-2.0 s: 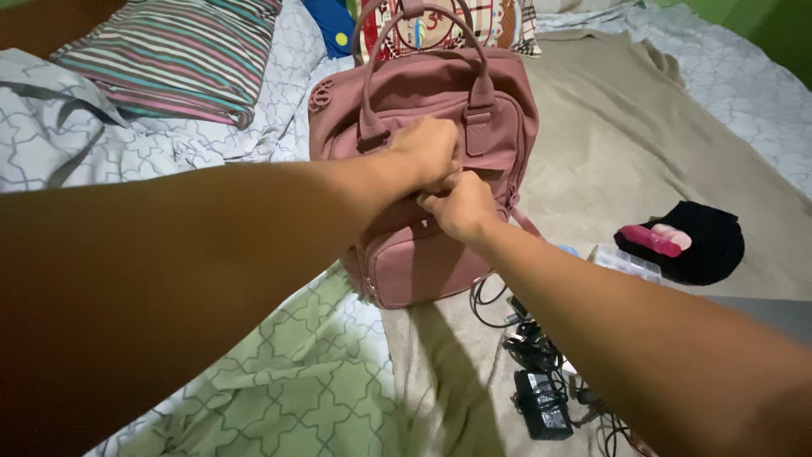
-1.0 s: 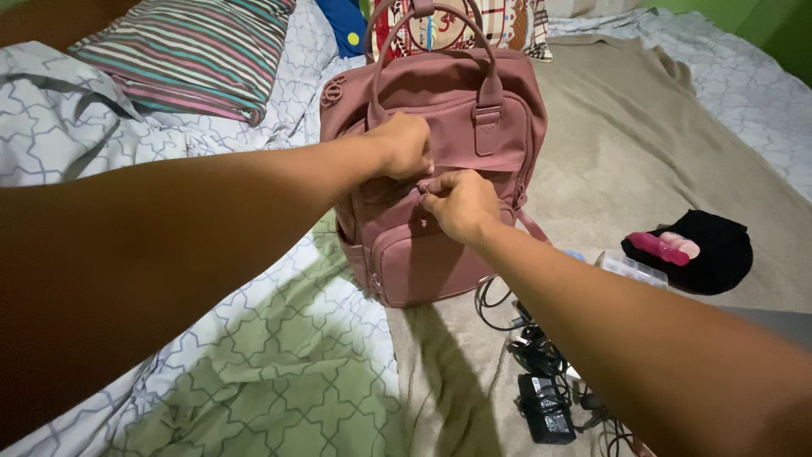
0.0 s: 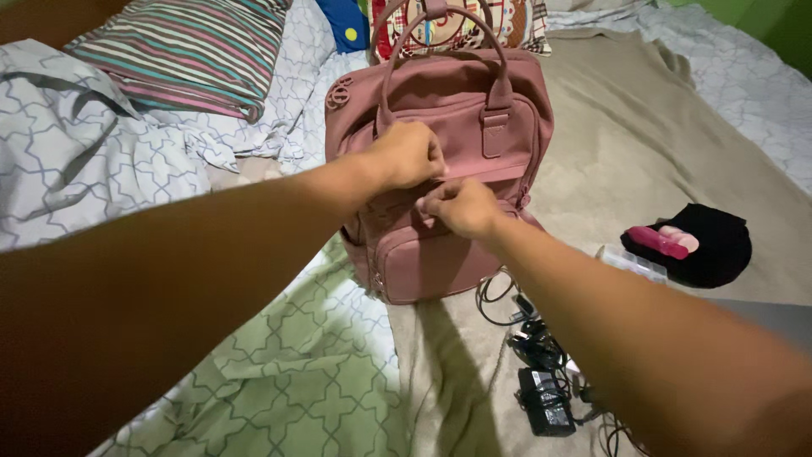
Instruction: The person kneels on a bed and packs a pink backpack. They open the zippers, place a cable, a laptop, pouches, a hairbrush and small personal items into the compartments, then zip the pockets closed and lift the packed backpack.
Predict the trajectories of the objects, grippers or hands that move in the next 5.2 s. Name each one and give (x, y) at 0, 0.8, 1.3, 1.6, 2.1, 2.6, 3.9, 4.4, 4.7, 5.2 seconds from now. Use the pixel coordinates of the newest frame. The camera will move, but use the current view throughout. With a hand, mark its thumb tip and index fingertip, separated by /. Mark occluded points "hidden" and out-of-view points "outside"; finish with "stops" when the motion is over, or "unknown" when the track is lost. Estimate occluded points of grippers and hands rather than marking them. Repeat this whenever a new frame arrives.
left hand: (440, 169)/(436, 168) (384, 290)/(368, 298) (380, 295)/(368, 296) (378, 290)/(361, 286) (381, 283)/(375, 295) (393, 250)/(386, 266) (385, 267)/(376, 265) (399, 259)/(394, 252) (430, 248)/(424, 228) (422, 252)/(422, 243)
right hand: (419, 208)/(421, 211) (437, 219)/(437, 226) (440, 231)/(436, 236) (437, 231)/(436, 239) (440, 231)/(436, 238) (429, 242)/(427, 238) (416, 229)/(423, 239) (462, 219)/(465, 230) (460, 216)/(462, 223) (496, 213)/(494, 220)

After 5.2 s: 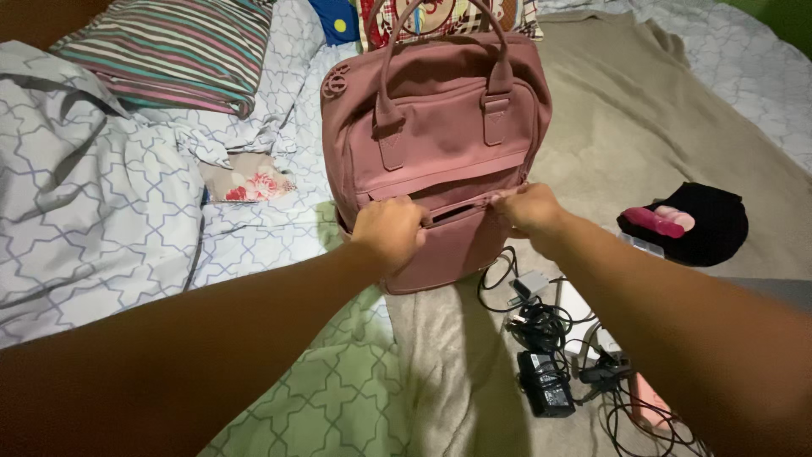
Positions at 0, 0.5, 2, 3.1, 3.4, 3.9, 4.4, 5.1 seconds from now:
lilac quilted wallet: hidden hidden (452, 242) (468, 225) (496, 211) (548, 193) (590, 215) (535, 236)
left hand: (422, 237)/(422, 229) (427, 242)/(429, 234) (420, 285)/(414, 214) (430, 254)/(422, 234) (437, 245)/(432, 240) (449, 259)/(441, 242) (446, 265)/(439, 249) (432, 260)/(422, 249)
right hand: (495, 197)/(494, 204) (528, 196)/(533, 200) (476, 259)/(462, 217) (488, 235)/(495, 218) (518, 212)/(518, 200) (593, 198)/(586, 201) (621, 216)/(615, 222) (558, 228)/(548, 233)

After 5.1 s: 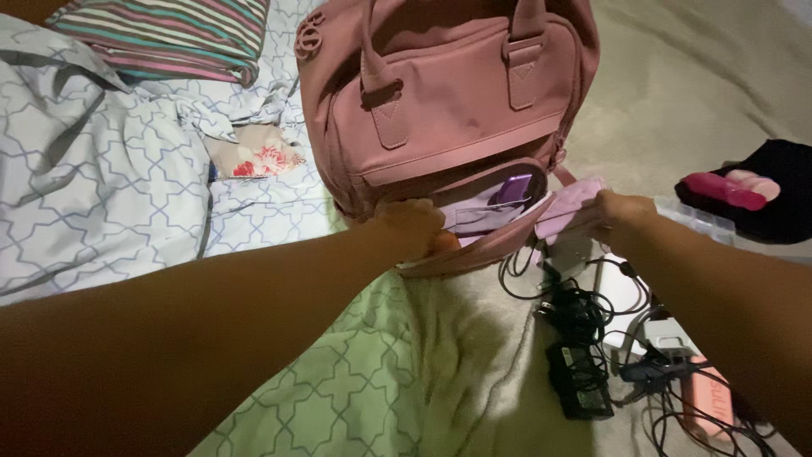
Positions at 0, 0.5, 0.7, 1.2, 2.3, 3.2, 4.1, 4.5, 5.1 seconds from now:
lilac quilted wallet: (567, 209) (571, 224) (572, 221) (578, 230) stops
brown leather pouch: (444, 241) (444, 241) (444, 241) (466, 211) (640, 191) (547, 272) (534, 278) stops
purple comb: (510, 192) (510, 192) (510, 192) hidden hidden (486, 210) (512, 172) (528, 143) (542, 128)
left hand: (444, 241)/(432, 228) (433, 241)/(426, 228) (441, 236)/(429, 227) (452, 205)/(447, 193) (490, 221)/(485, 201) (473, 239)/(484, 217) (507, 160)/(513, 151) (516, 104)/(536, 88) (537, 65)/(550, 50)
right hand: (597, 199)/(584, 205) (605, 223)/(606, 227) (596, 217)/(597, 221) (532, 191)/(529, 178) (657, 186)/(668, 193) (561, 276)/(556, 276) (587, 221)/(585, 221) (580, 170)/(579, 165) (544, 153)/(541, 153)

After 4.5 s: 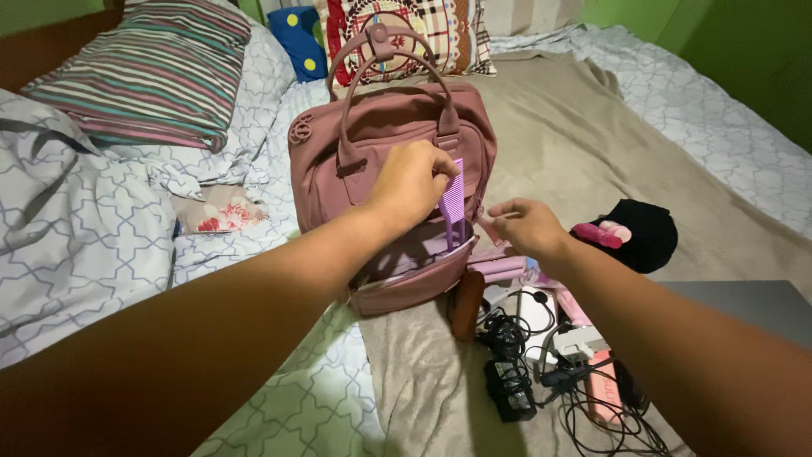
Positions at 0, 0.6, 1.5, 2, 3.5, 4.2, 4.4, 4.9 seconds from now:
purple comb: (454, 203) (463, 193) (485, 183) (505, 193) (542, 261) (532, 247) (529, 243) (526, 239)
left hand: (443, 178)/(455, 169) (453, 157)/(459, 150) (460, 218)/(459, 215) (463, 227)/(461, 226) (455, 241)/(458, 240) (451, 242)/(452, 241) (438, 247)/(440, 247) (399, 266)/(407, 262)
right hand: (492, 221)/(492, 218) (466, 210)/(465, 210) (486, 195)/(481, 199) (499, 221)/(494, 223) (542, 271)/(539, 270) (548, 281)/(550, 276) (540, 261)/(538, 265) (478, 225)/(478, 225)

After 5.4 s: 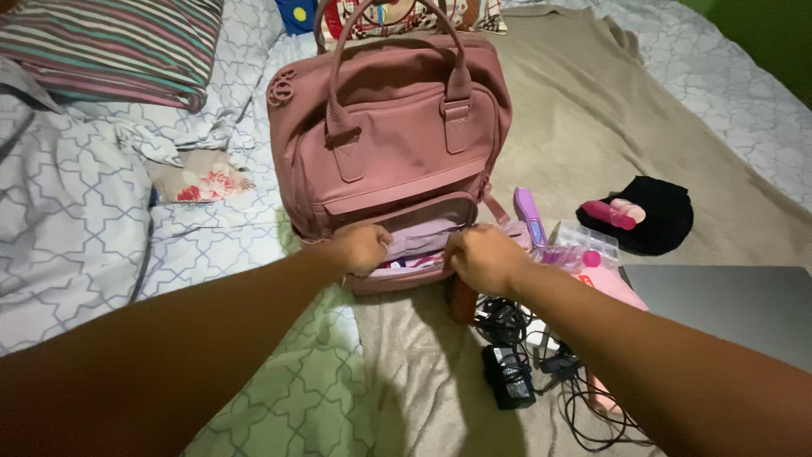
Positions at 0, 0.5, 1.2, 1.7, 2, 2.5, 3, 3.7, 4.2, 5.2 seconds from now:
pink and yellow sachet: hidden hidden hidden (446, 235) (454, 215) (505, 161) (555, 207) (557, 259) (533, 279) (538, 269)
left hand: (383, 248)/(390, 240) (418, 260)/(412, 266) (440, 275)/(432, 281) (433, 253)/(435, 249) (429, 232)/(441, 220) (468, 187)/(481, 171) (530, 253)/(550, 247) (434, 230)/(446, 228) (406, 250)/(415, 252) (389, 265)/(400, 269)
right hand: (456, 258)/(452, 257) (461, 261)/(457, 259) (463, 263)/(456, 262) (464, 252)/(457, 247) (477, 228)/(476, 219) (528, 158)/(504, 176) (571, 206)/(561, 212) (579, 271)/(572, 273) (557, 296)/(550, 293) (486, 267)/(478, 225)

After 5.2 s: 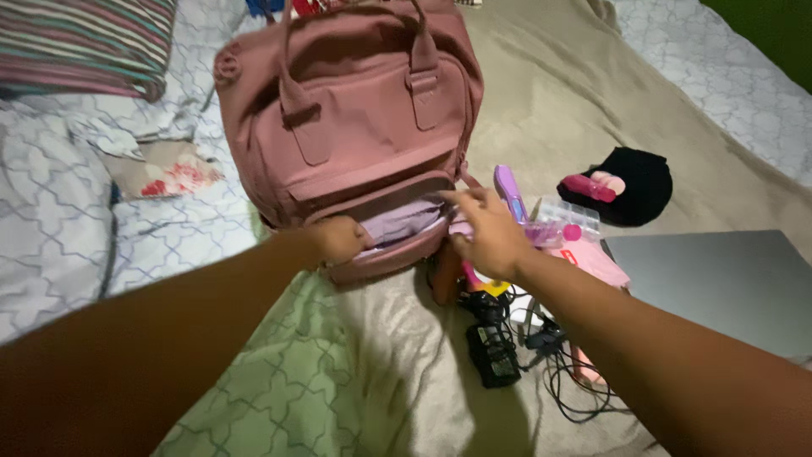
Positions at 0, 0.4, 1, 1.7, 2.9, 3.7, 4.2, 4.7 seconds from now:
pink backpack: (351, 140) (351, 139) (342, 138) (336, 139) (330, 141) (343, 138) (337, 147) (337, 147)
small red, white and blue container: hidden hidden hidden hidden (392, 244) (408, 207) (463, 181) (541, 226)
left hand: (361, 243)/(374, 247) (366, 254)/(374, 246) (375, 260)/(382, 249) (382, 257)/(404, 238) (387, 254)/(383, 249) (410, 214)/(406, 214) (464, 198)/(462, 193) (485, 237)/(485, 230)
right hand: (458, 238)/(448, 196) (439, 247)/(440, 231) (434, 245)/(439, 228) (432, 248)/(437, 228) (430, 248)/(437, 226) (446, 216)/(440, 198) (468, 188)/(464, 182) (545, 225)/(543, 236)

